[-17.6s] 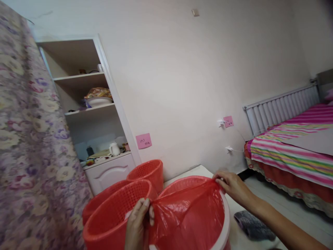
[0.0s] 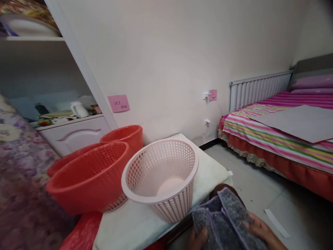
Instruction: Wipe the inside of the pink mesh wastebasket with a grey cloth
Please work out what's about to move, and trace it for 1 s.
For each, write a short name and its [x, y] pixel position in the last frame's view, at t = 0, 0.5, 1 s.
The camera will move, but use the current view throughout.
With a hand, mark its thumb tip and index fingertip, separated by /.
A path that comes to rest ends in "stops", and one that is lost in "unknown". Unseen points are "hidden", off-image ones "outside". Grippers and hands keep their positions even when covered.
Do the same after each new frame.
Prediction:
grey cloth with purple trim: [225, 224] [230, 224] [236, 224]
right hand: [242, 218]/[232, 212] [253, 220]/[253, 206] [251, 218]/[246, 211]

